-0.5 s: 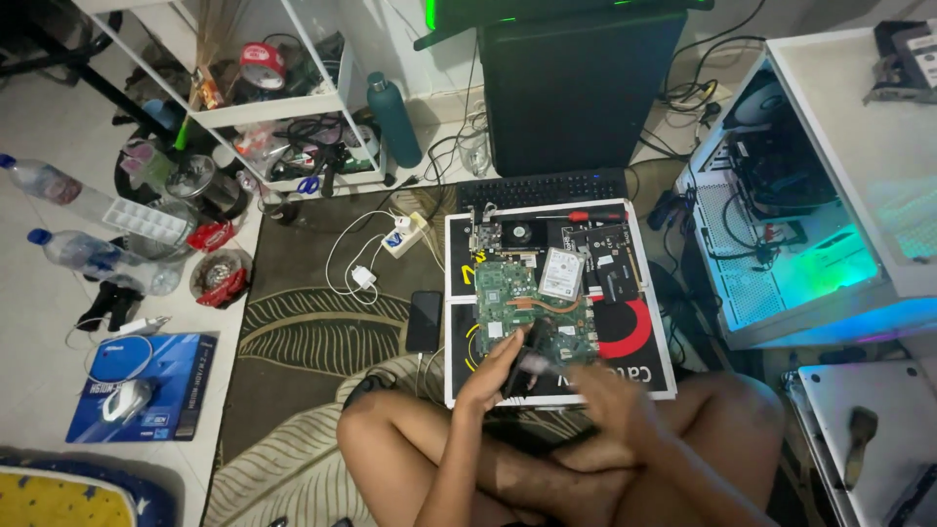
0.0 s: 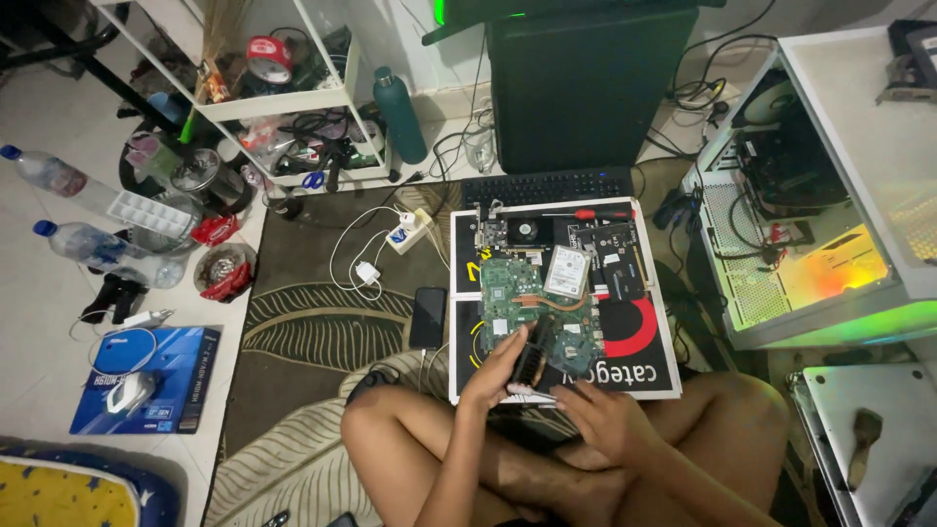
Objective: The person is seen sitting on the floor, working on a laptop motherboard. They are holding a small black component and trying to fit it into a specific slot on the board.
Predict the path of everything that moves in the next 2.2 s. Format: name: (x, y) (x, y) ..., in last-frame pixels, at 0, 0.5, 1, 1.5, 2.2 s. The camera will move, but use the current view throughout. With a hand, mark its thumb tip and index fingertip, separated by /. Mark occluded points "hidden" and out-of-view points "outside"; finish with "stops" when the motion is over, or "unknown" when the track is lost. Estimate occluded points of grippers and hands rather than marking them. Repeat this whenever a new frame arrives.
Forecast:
small translucent toothbrush: (545, 394) (581, 349) (575, 350) (585, 356) (618, 355)
left hand: (523, 331)/(539, 325) (525, 339)/(537, 324) (544, 364)/(544, 333) (563, 373)/(547, 333) (531, 347)/(529, 316)
right hand: (579, 407)/(567, 380) (603, 376)/(596, 357) (599, 364)/(602, 353) (608, 372)/(607, 359) (643, 376)/(641, 365)

